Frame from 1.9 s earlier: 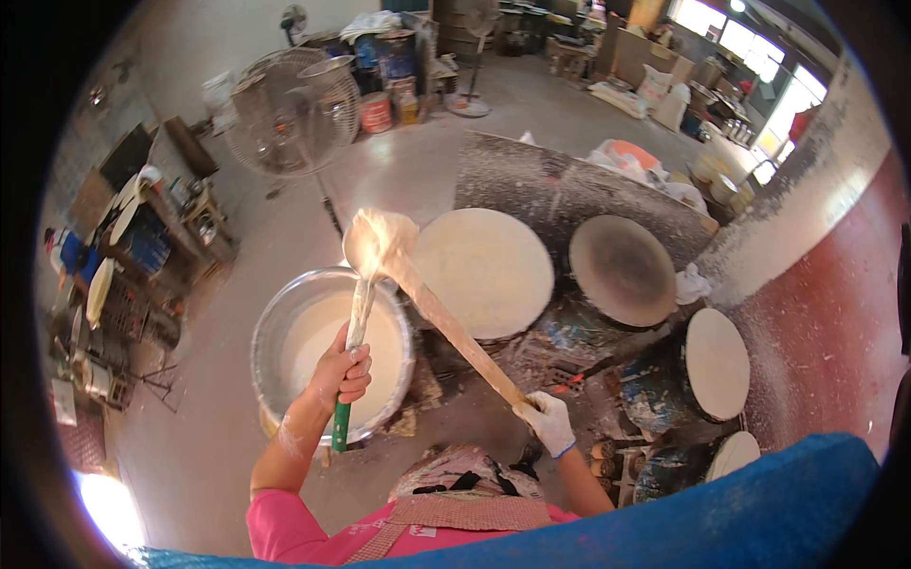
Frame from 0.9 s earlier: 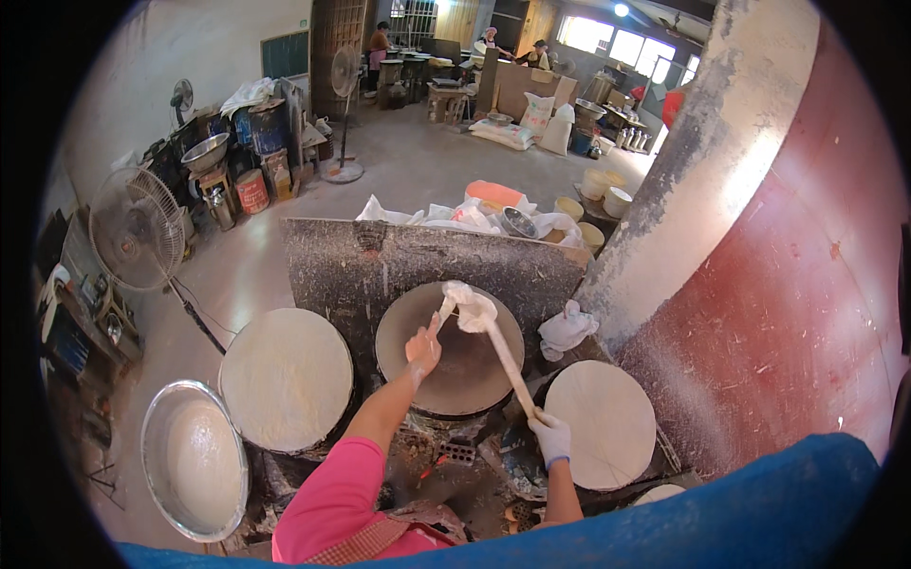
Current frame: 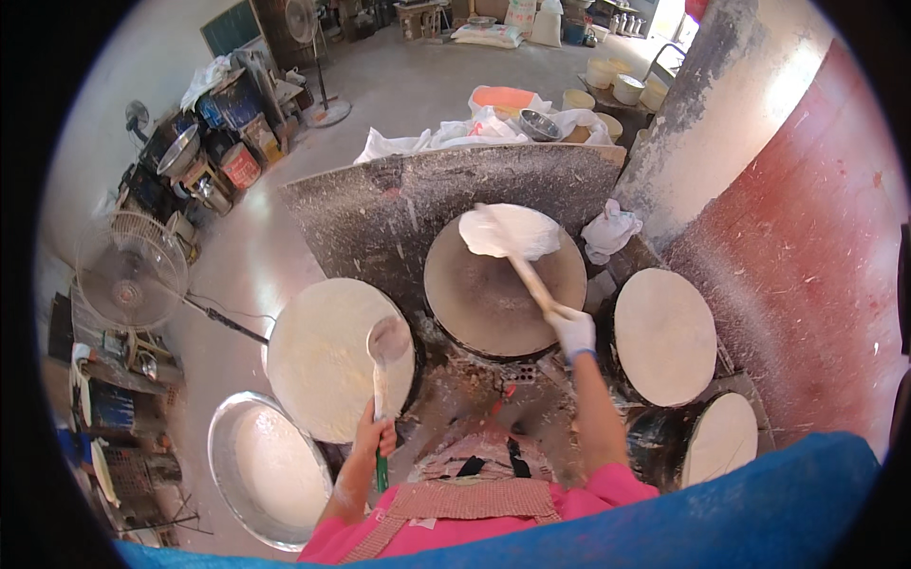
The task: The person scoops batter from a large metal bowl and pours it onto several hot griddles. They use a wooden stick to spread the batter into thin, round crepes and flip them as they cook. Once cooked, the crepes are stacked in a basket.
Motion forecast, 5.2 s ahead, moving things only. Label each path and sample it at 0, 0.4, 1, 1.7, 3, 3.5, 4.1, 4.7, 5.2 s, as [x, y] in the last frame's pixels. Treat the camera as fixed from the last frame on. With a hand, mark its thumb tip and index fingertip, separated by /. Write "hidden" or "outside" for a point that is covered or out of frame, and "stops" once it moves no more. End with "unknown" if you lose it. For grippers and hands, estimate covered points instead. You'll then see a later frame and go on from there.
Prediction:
metal ladle with green handle: [380, 395] [390, 405] [413, 416] [416, 433] [411, 467] [375, 477] [377, 491] [406, 469] [420, 465]
long flat wooden stick: [525, 272] [545, 262] [510, 280] [497, 280] [477, 287] [553, 342] [509, 343] [537, 324] [553, 348]
left hand: [391, 426]/[378, 395] [406, 439]/[393, 410] [431, 450]/[416, 425] [436, 464]/[423, 444] [433, 495]/[418, 472] [383, 503]/[378, 475] [383, 525]/[384, 491] [409, 502]/[412, 473] [431, 496]/[427, 468]
right hand: [551, 316]/[552, 310] [562, 313]/[561, 308] [562, 301]/[556, 297] [554, 291]/[548, 289] [543, 273]/[536, 273] [567, 396]/[567, 390] [534, 393]/[538, 387] [554, 372]/[557, 369] [576, 389]/[578, 383]

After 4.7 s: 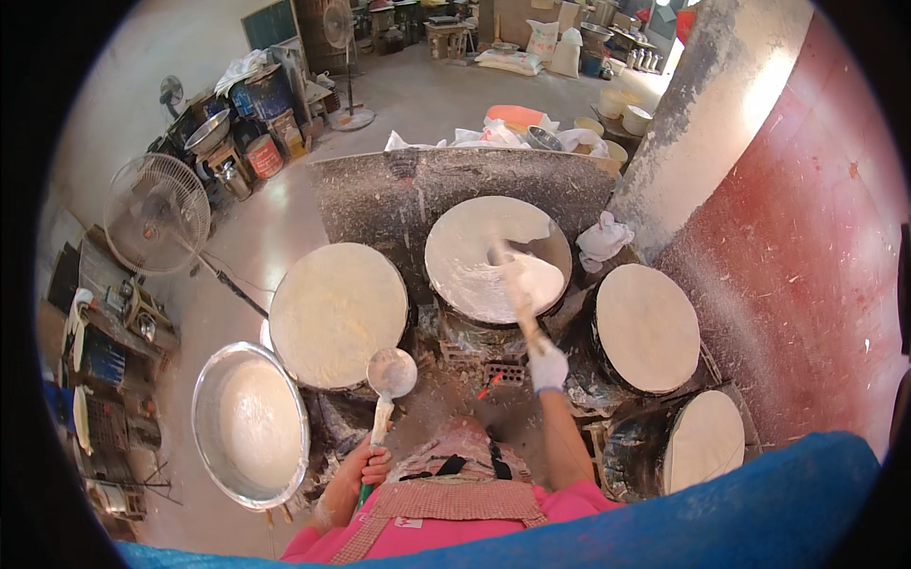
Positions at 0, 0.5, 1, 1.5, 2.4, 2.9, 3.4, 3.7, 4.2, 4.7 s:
metal ladle with green handle: [382, 420] [395, 419] [395, 414] [374, 408] [464, 294] [429, 345] [440, 395] [465, 428] [473, 451] [461, 433]
long flat wooden stick: [521, 306] [535, 329] [496, 278] [548, 267] [511, 310] [509, 294] [553, 382] [643, 421] [632, 415] [550, 536]
left hand: [379, 452]/[387, 427] [402, 450]/[402, 424] [396, 446]/[399, 420] [376, 433]/[381, 410] [475, 307]/[468, 303] [425, 357]/[440, 347] [435, 402]/[449, 395] [455, 434]/[473, 430] [466, 458]/[480, 454] [455, 440]/[469, 436]
right hand: [534, 352]/[538, 352] [555, 370]/[557, 365] [533, 311]/[534, 311] [550, 320]/[551, 318] [538, 359]/[544, 362] [539, 375]/[552, 362] [553, 447]/[564, 444] [621, 468]/[622, 472] [620, 465]/[620, 467] outside

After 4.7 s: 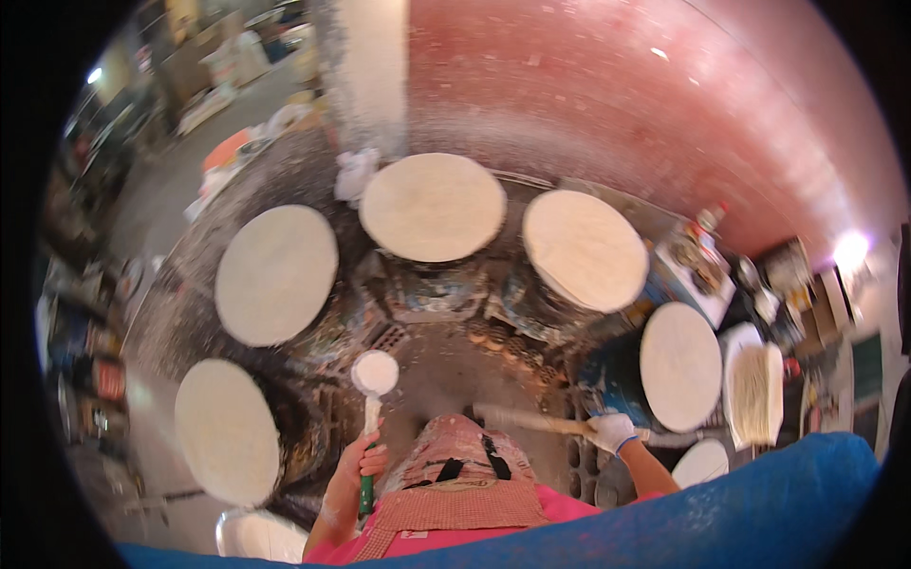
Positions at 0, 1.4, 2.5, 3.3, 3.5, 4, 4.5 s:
metal ladle with green handle: [372, 422] [414, 416] [405, 392] [401, 379] [415, 374] [541, 362] [567, 370]
long flat wooden stick: [541, 422] [546, 291] [411, 280] [535, 72] [674, 127] [779, 364] [825, 372]
thin round cooked crepe: [433, 206] [433, 206] [433, 206] [482, 132] [585, 132] [757, 366] [771, 369]
left hand: [373, 432]/[380, 420] [418, 428]/[425, 417] [411, 407]/[414, 398] [405, 394]/[408, 387] [417, 389]/[423, 385] [539, 367]/[547, 364] [565, 374]/[575, 370]
right hand: [589, 434]/[595, 432] [567, 338]/[571, 344] [459, 261]/[455, 254] [540, 126]/[540, 129] [647, 156]/[644, 155] [786, 382]/[785, 379] [814, 358]/[813, 360]

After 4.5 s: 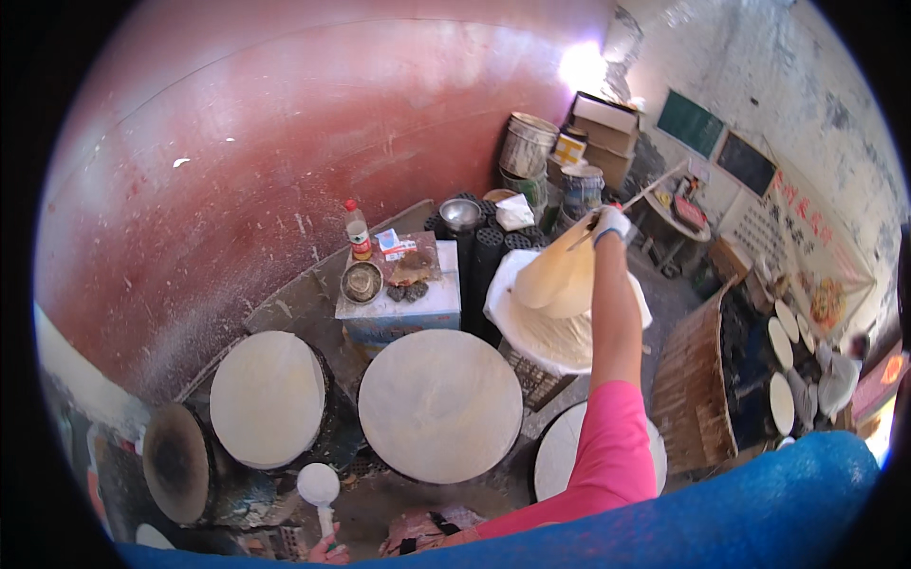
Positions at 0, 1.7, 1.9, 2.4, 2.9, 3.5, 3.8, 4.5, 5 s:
metal ladle with green handle: [326, 522] outside outside hidden hidden hidden hidden outside [174, 466]
long flat wooden stick: [631, 202] [394, 281] [264, 458] hidden hidden hidden hidden [263, 524] [196, 443]
left hand: [327, 526]/[332, 515] outside outside outside unknown
right hand: [603, 206]/[602, 210] [459, 324]/[457, 320] [320, 443]/[320, 436] unknown

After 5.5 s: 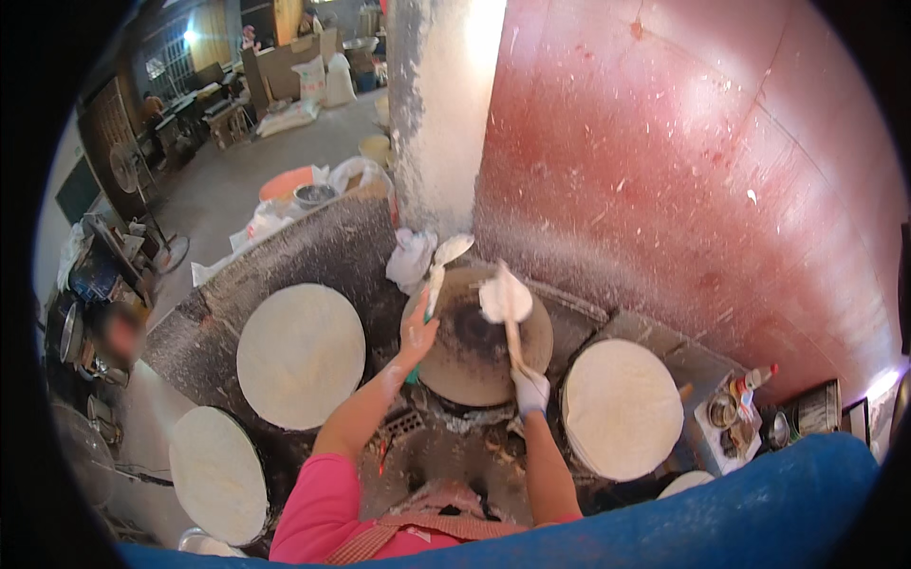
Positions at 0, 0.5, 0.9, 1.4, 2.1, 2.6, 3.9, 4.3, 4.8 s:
metal ladle with green handle: [431, 299] [339, 449] [355, 449] [373, 457] [371, 479] [374, 487] [349, 500] [332, 515] [352, 502]
long flat wooden stick: [512, 330] [515, 330] [533, 333] [485, 340] [473, 330] [468, 347] [536, 393] [497, 418] [493, 380]
left hand: [434, 319]/[425, 286] [344, 477]/[340, 444] [364, 478]/[356, 451] [385, 483]/[378, 466] [388, 504]/[379, 488] [388, 508]/[380, 494] [355, 522]/[353, 501] [337, 539]/[339, 514] [353, 529]/[362, 503]
right hand: [519, 367]/[522, 364] [521, 371]/[523, 367] [538, 372]/[536, 371] [523, 366]/[519, 364] [522, 349]/[517, 348] [525, 357]/[518, 354] [553, 456]/[551, 447] [506, 464]/[510, 459] [506, 432]/[510, 429]

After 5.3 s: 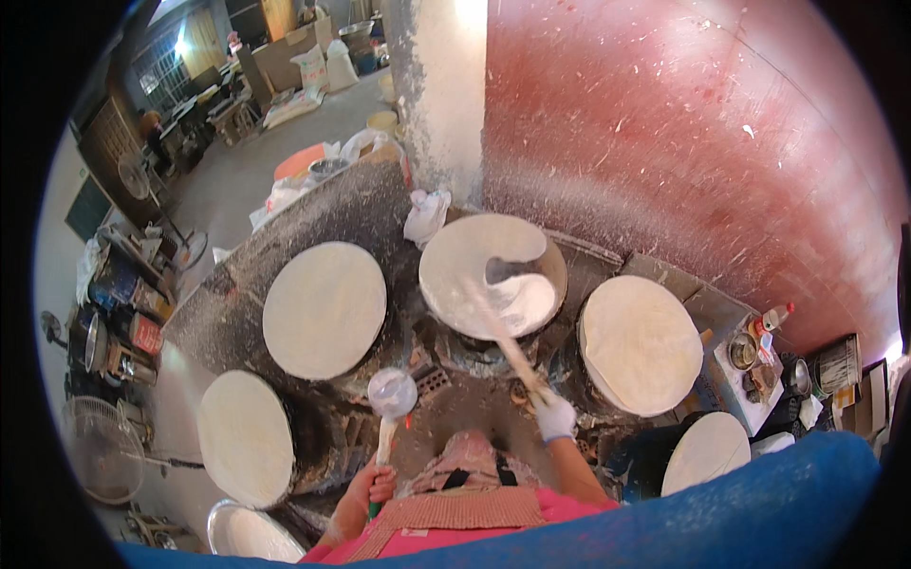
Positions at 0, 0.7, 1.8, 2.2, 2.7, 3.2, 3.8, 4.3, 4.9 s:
metal ladle with green handle: [384, 441] [377, 442] [387, 379] [460, 316] [415, 380] [398, 463] [396, 521] [412, 543] [402, 542]
long flat wooden stick: [508, 346] [551, 275] [560, 301] [515, 332] [509, 326] [549, 340] [470, 413] [493, 386] [486, 397]
left hand: [386, 468]/[393, 443] [381, 471]/[384, 449] [390, 393]/[394, 378] [475, 325]/[466, 317] [417, 393]/[428, 376] [402, 473]/[407, 455] [407, 532]/[404, 513] [423, 551]/[417, 535] [415, 549]/[409, 534]
right hand: [538, 388]/[543, 385] [547, 307]/[549, 306] [565, 341]/[570, 342] [540, 378]/[546, 375] [537, 403]/[549, 385] [582, 392]/[589, 376] [509, 395]/[506, 392] [511, 372]/[520, 369] [503, 381]/[506, 375]

